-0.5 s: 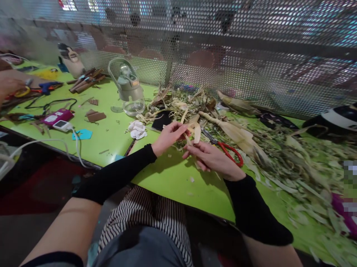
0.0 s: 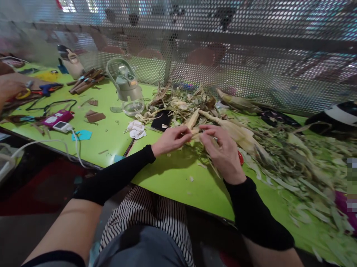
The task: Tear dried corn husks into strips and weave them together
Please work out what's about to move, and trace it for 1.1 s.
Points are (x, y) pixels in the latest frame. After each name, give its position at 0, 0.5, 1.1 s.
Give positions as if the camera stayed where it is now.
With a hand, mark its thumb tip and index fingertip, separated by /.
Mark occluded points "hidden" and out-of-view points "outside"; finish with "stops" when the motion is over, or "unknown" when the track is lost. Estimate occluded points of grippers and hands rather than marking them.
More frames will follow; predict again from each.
dried corn husk strips: (195, 133) (200, 139) (197, 138)
left hand: (194, 134)/(188, 140) (203, 144)/(195, 143) (203, 144)/(191, 141)
right hand: (198, 134)/(199, 139) (202, 129)/(205, 132) (198, 128)/(200, 142)

